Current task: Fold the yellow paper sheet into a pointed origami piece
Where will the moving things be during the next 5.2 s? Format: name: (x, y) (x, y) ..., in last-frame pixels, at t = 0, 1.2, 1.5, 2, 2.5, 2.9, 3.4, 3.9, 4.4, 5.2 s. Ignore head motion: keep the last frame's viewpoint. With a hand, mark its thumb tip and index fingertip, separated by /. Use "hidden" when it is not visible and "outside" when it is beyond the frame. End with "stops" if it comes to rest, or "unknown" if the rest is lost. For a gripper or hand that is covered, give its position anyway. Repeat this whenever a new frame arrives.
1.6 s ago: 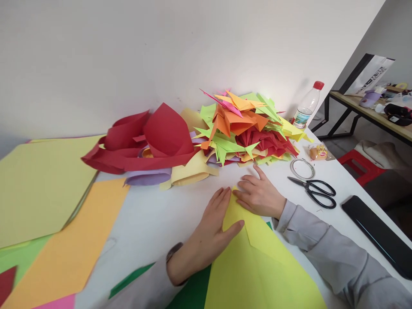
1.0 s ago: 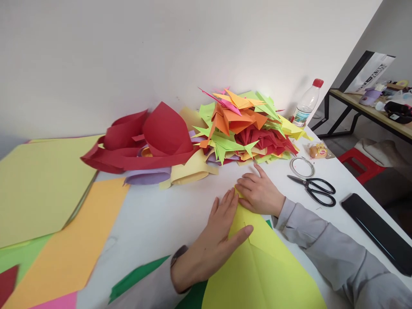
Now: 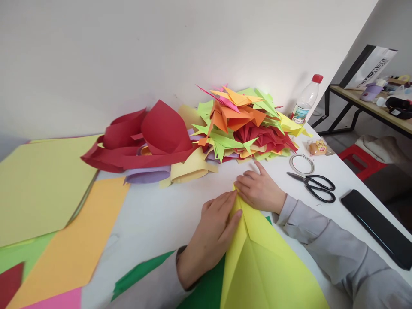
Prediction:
left hand: (240, 211)/(244, 195) (251, 228)/(243, 196) (242, 217)/(242, 195) (246, 218)/(241, 194) (251, 222)/(240, 194) stops

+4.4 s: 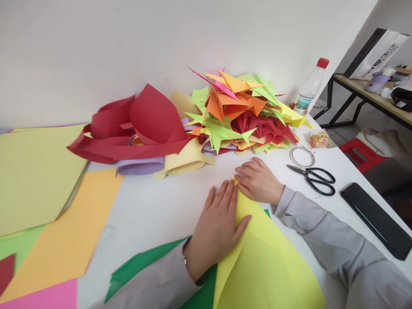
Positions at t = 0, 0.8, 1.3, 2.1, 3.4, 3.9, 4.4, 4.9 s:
folded bright yellow paper sheet: (256, 251) (256, 251) (256, 251) (255, 249) (255, 248) (255, 249) (254, 248) (248, 248)
left hand: (250, 216)/(239, 186) (249, 215)/(241, 187) (248, 215)/(240, 188) (249, 210)/(239, 184) (249, 209)/(240, 185) (250, 210)/(241, 185) (249, 212)/(239, 188) (247, 208)/(241, 185)
right hand: (236, 185)/(235, 180) (240, 181)/(232, 177) (239, 181)/(233, 176) (238, 179)/(234, 174) (240, 179)/(232, 168) (239, 177)/(234, 175) (236, 178)/(235, 176) (239, 175)/(236, 173)

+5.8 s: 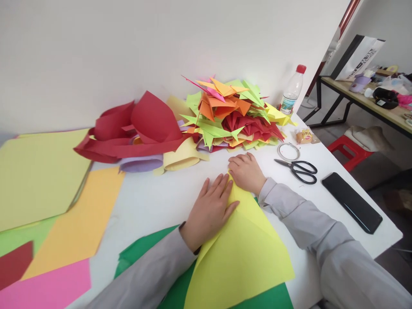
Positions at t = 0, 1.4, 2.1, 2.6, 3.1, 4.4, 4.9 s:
left hand: (237, 201)/(233, 181) (237, 200)/(233, 182) (231, 213)/(230, 195) (219, 238)/(224, 218) (208, 266)/(219, 240) (170, 286)/(201, 275) (164, 293)/(172, 307)
right hand: (230, 170)/(229, 169) (233, 180)/(227, 175) (234, 178)/(227, 176) (235, 177)/(227, 175) (237, 176)/(227, 174) (243, 168)/(234, 165) (244, 168)/(234, 166)

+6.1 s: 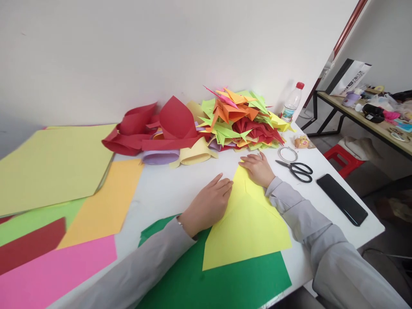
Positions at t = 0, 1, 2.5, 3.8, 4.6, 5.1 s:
left hand: (226, 196)/(235, 189) (196, 263)/(220, 249) (237, 194)/(238, 188) (235, 196)/(237, 189) (234, 198)/(246, 187) (235, 198)/(246, 186)
right hand: (246, 167)/(238, 165) (247, 167)/(238, 165) (242, 163)/(243, 164) stops

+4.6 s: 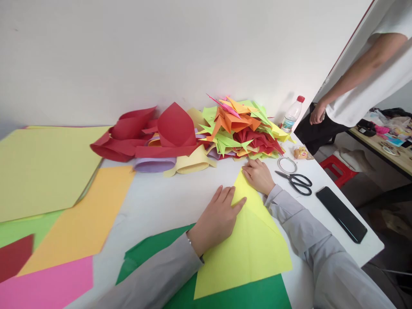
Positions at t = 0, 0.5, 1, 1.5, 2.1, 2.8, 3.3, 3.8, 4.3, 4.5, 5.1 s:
folded bright yellow paper sheet: (245, 232) (245, 231) (245, 231) (245, 231) (245, 231) (245, 226) (249, 242) (233, 257) (236, 262) (236, 266) (235, 268)
left hand: (232, 211)/(246, 199) (233, 211)/(245, 198) (233, 211)/(245, 198) (232, 211)/(245, 199) (212, 234)/(233, 220) unknown
right hand: (243, 171)/(242, 172) (243, 170)/(241, 168) (244, 170)/(241, 168) (240, 174)/(242, 170) (241, 175)/(242, 169) (251, 164)/(247, 159) (247, 175)/(244, 166) (238, 181)/(241, 186) (241, 179)/(239, 182) (239, 180)/(241, 187) (240, 178)/(240, 188)

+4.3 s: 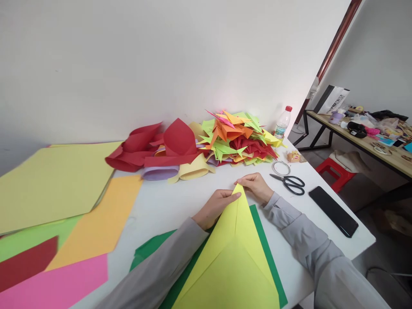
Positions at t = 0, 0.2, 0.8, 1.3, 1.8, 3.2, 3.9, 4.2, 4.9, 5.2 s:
folded bright yellow paper sheet: (233, 256) (233, 259) (231, 260) (234, 261) (234, 262) (229, 260) (218, 229) (213, 220) (221, 221) (223, 204)
left hand: (244, 195)/(241, 205) (245, 196)/(239, 206) (245, 196)/(239, 206) (244, 194)/(237, 206) (245, 197)/(238, 206) (235, 188)/(228, 193) (203, 167)/(199, 172) (186, 159)/(180, 164) (198, 159)/(193, 164) (217, 173)/(214, 168)
right hand: (236, 181)/(235, 185) (234, 183)/(236, 189) (235, 180)/(236, 190) (234, 180)/(236, 190) (230, 187)/(239, 192) (227, 193)/(234, 198) (231, 200)/(237, 203) (241, 198)/(245, 201) (245, 192)/(238, 192) (238, 186)/(238, 188)

